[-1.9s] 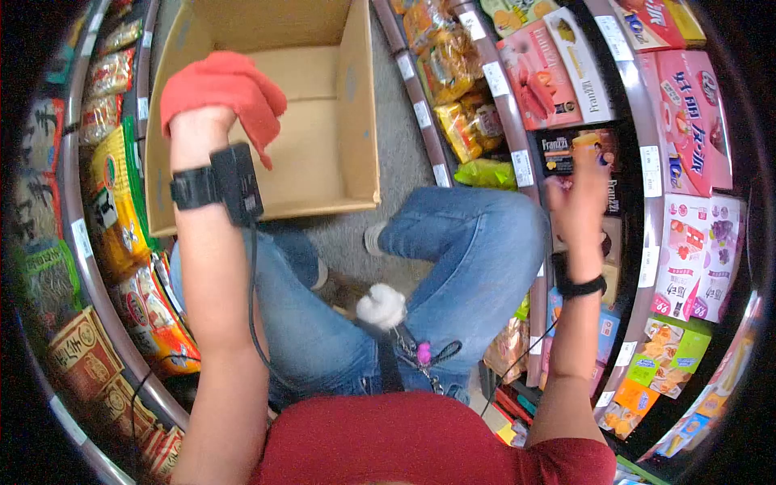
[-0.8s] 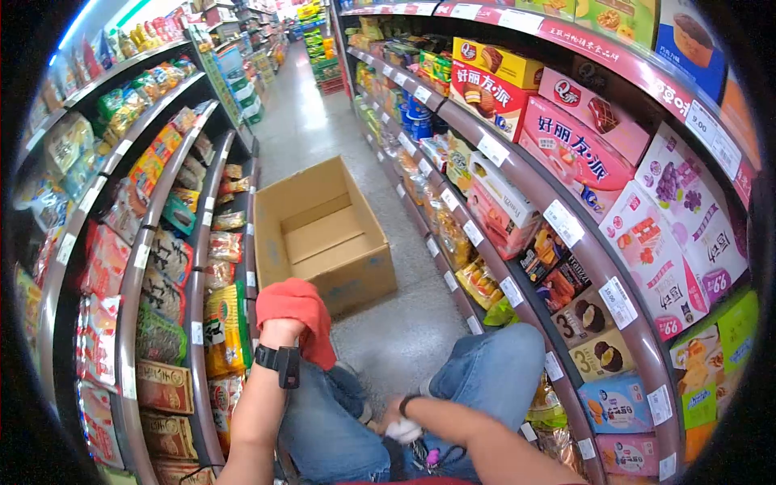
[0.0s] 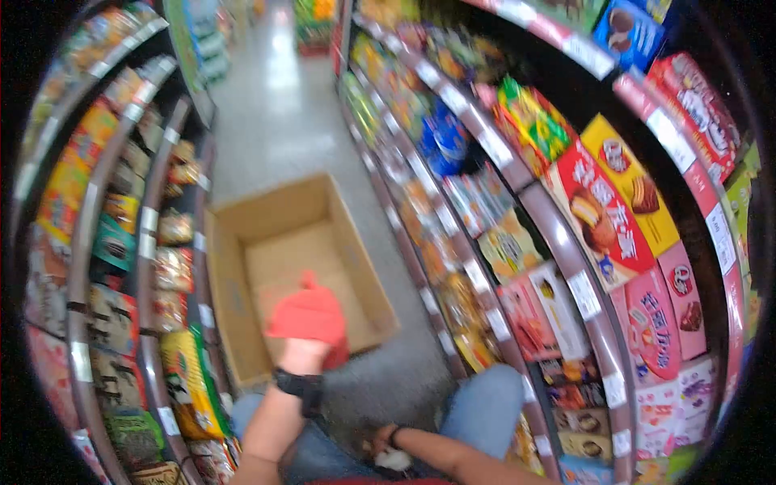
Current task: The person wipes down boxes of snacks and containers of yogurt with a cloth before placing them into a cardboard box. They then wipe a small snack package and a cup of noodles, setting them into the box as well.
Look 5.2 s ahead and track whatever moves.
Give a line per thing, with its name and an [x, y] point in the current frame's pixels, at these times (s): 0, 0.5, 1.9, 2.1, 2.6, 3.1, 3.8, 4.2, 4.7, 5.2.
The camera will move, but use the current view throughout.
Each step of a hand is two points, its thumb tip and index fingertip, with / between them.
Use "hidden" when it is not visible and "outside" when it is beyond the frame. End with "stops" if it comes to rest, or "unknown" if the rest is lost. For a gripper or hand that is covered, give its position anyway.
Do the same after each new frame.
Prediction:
red cloth: [310, 318] [305, 313] [329, 334] [338, 345] [359, 356] [359, 354] [354, 355] [346, 350] [341, 353] [346, 363]
green and cream cracker box: [512, 246] [512, 246] [512, 246] [512, 246] [512, 246] [510, 241] [510, 240] [496, 240] [404, 308] [411, 324]
left hand: [315, 290]/[330, 276] [299, 293]/[312, 283] [363, 336]/[367, 317] [374, 344]/[379, 320] [397, 350]/[398, 334] [392, 346]/[396, 334] [395, 353]/[400, 341] [378, 350]/[385, 330] [354, 309]/[389, 303] [365, 327]/[394, 326]
right hand: [370, 459]/[376, 457] [361, 432]/[360, 423] [370, 372]/[363, 353] [371, 385]/[367, 371] [466, 277]/[473, 268] [506, 263]/[540, 235] [516, 260]/[549, 241] [498, 268]/[528, 246] [452, 308]/[472, 289] [430, 368]/[409, 333]

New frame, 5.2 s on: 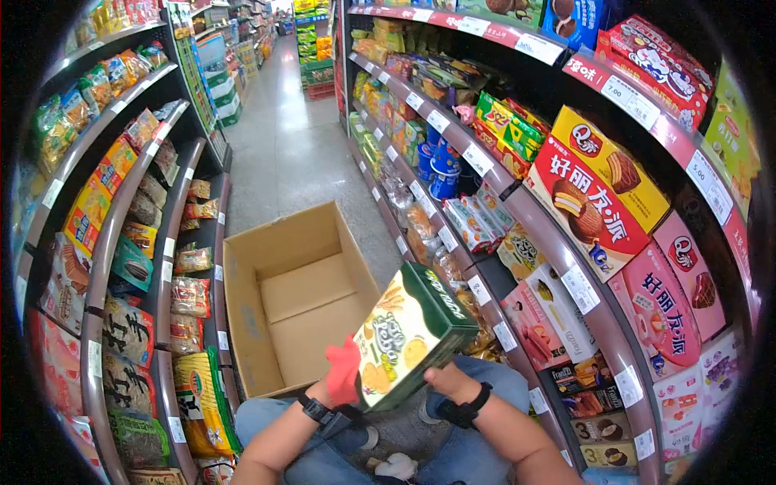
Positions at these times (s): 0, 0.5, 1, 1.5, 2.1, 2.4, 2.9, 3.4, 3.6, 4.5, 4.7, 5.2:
red cloth: [343, 371] [343, 355] [322, 348] [366, 397] [357, 410] [358, 403] [353, 395] [343, 389] [324, 361] [352, 391] [325, 384] [334, 332]
green and cream cracker box: [410, 336] [383, 345] [357, 380] [391, 346] [371, 374] [374, 367] [371, 367] [372, 367] [360, 381] [372, 353] [357, 357] [359, 375]
left hand: [361, 336]/[390, 336] [380, 353]/[383, 331] [316, 338]/[335, 305] [397, 391]/[407, 378] [391, 403]/[400, 392] [390, 401]/[399, 390] [386, 400]/[395, 387] [361, 374]/[367, 359] [351, 364]/[361, 349] [370, 379]/[370, 344] [320, 349]/[356, 335] [322, 330]/[359, 320]
right hand: [421, 372]/[403, 341] [384, 366]/[409, 312] [352, 388]/[371, 339] [402, 339]/[404, 307] [376, 360]/[357, 351] [378, 354]/[358, 366] [379, 356]/[359, 366] [377, 363]/[371, 335] [367, 379]/[368, 343] [370, 359]/[388, 317] [357, 385]/[367, 330] [355, 411]/[359, 353]

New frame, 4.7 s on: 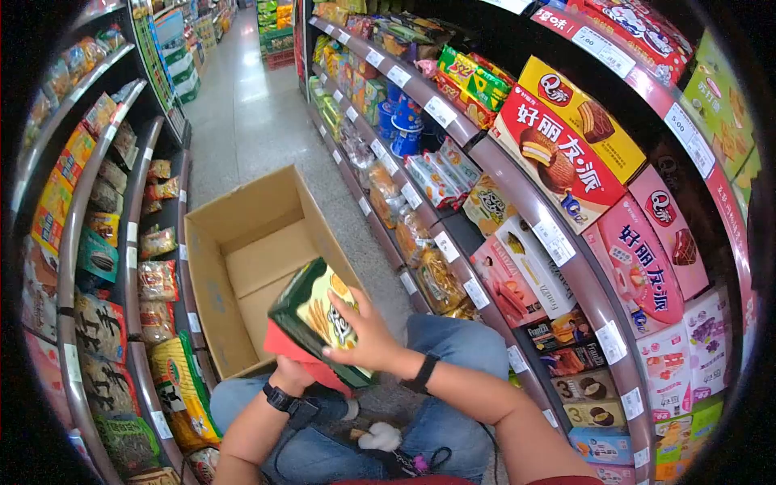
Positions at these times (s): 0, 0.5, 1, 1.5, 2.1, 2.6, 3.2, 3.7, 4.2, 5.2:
red cloth: [295, 354] [297, 296] [330, 363] [286, 326] [341, 338] [328, 330] [314, 329] [298, 328] [317, 331] [315, 336]
green and cream cracker box: [324, 321] [328, 340] [353, 305] [326, 310] [331, 310] [335, 313] [336, 326] [366, 280] [359, 288] [359, 288]
left hand: [284, 316]/[321, 298] [284, 294]/[322, 281] [355, 348]/[337, 320] [289, 304]/[304, 293] [368, 362]/[364, 330] [355, 343]/[342, 309] [307, 306]/[298, 291] [348, 324]/[338, 288] [351, 333]/[335, 297] [321, 316]/[333, 302]
right hand: [328, 352]/[332, 292] [328, 381]/[325, 317] [349, 304]/[374, 272] [347, 307]/[364, 271] [348, 300]/[359, 283] [345, 310]/[361, 291] [345, 317]/[360, 299] [397, 266]/[391, 262] [386, 272]/[382, 260] [390, 271]/[371, 267]

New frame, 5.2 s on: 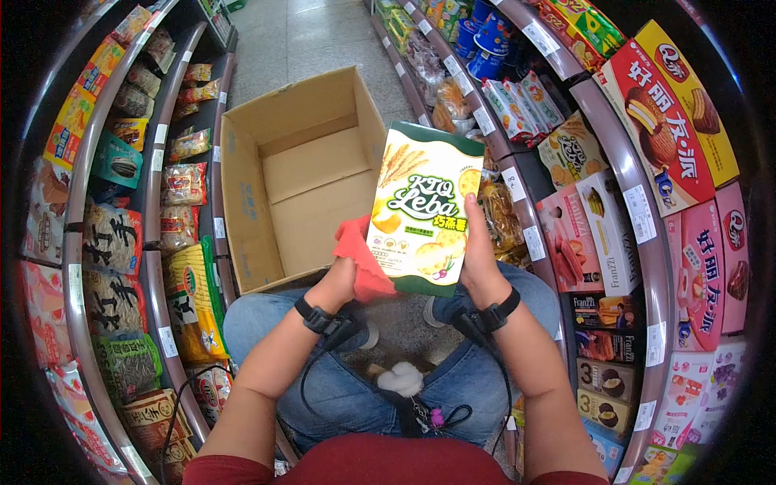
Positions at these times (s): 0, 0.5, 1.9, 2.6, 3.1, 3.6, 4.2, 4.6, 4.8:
red cloth: [360, 257] [369, 268] [336, 228] [285, 205] [284, 203] [285, 201] [305, 207] [311, 219] [315, 222]
green and cream cracker box: [424, 209] [458, 183] [432, 200] [545, 130] [550, 147] [555, 152] stops
left hand: [374, 235]/[388, 221] [360, 223]/[404, 231] [326, 199]/[352, 195] [238, 190]/[277, 164] [238, 190]/[276, 162] [240, 186]/[277, 161] [265, 190]/[296, 172] [272, 199]/[307, 182] [275, 200]/[310, 183]
right hand: [466, 196]/[442, 187] [518, 194]/[477, 168] [488, 178]/[484, 159] [548, 134]/[580, 112] [553, 150]/[584, 126] [575, 160]/[590, 136] unknown

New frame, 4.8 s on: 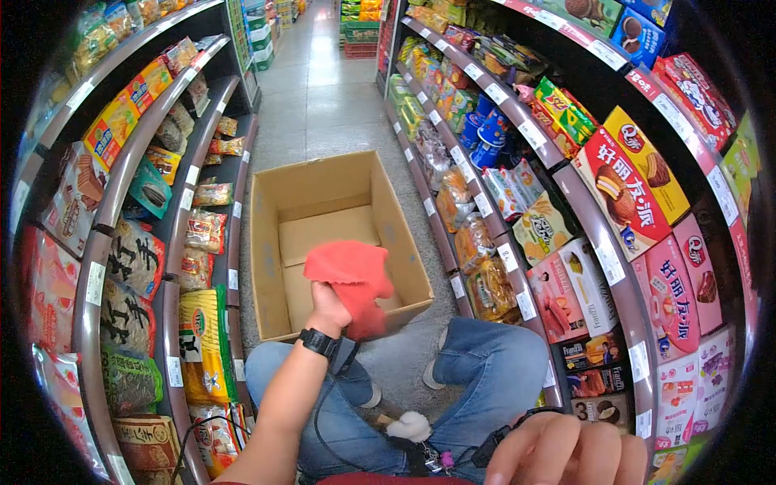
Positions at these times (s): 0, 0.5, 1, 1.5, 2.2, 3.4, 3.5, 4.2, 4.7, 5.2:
red cloth: [352, 279] [351, 276] [400, 304] [466, 369] [384, 294] [416, 240] [405, 238] [366, 181] [336, 164] [351, 182]
left hand: [319, 257]/[350, 247] [324, 255]/[352, 247] [432, 326]/[432, 300] [400, 424]/[397, 415] [423, 400]/[415, 399] [430, 277]/[435, 265] [429, 259]/[435, 241] [395, 171]/[400, 168] [368, 150]/[369, 145] [375, 163]/[377, 163]

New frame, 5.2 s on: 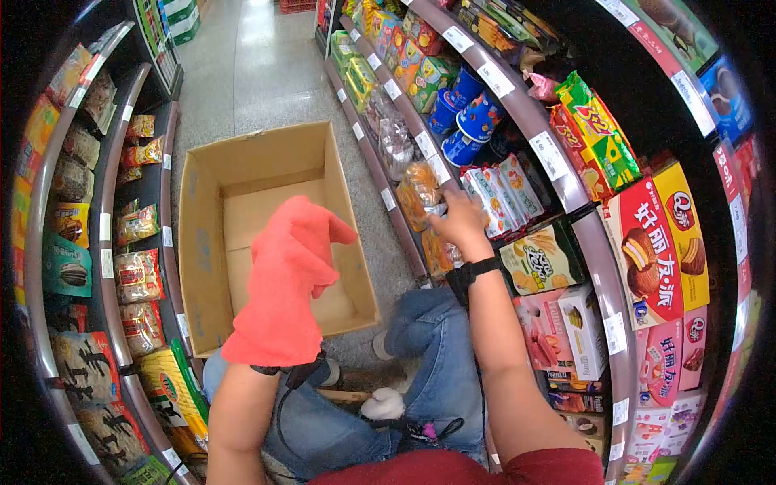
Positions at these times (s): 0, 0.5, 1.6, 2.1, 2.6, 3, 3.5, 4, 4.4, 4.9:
red cloth: [289, 281] [276, 286] [298, 292] [337, 275] [321, 275] [339, 288] [364, 299] [338, 282] [327, 275] [302, 270]
white snack packet with red ends: [478, 201] [481, 195] [351, 255] [375, 212] [368, 276] [376, 268] [389, 217] [396, 221] [361, 252] [346, 265]
left hand: [320, 238]/[323, 234] [318, 265]/[313, 244] [336, 291]/[329, 264] [371, 294]/[366, 266] [353, 265]/[346, 236] [373, 281]/[368, 250] [400, 297]/[399, 266] [362, 268]/[355, 233] [346, 245]/[336, 215] [316, 197]/[333, 189]
right hand: [430, 216]/[452, 188] [481, 215]/[503, 203] [358, 273]/[349, 234] [369, 252]/[363, 217] [360, 268]/[346, 259] [379, 254]/[365, 239] [403, 222]/[366, 227] [416, 215]/[388, 202] [363, 273]/[365, 224] [361, 268]/[339, 254]

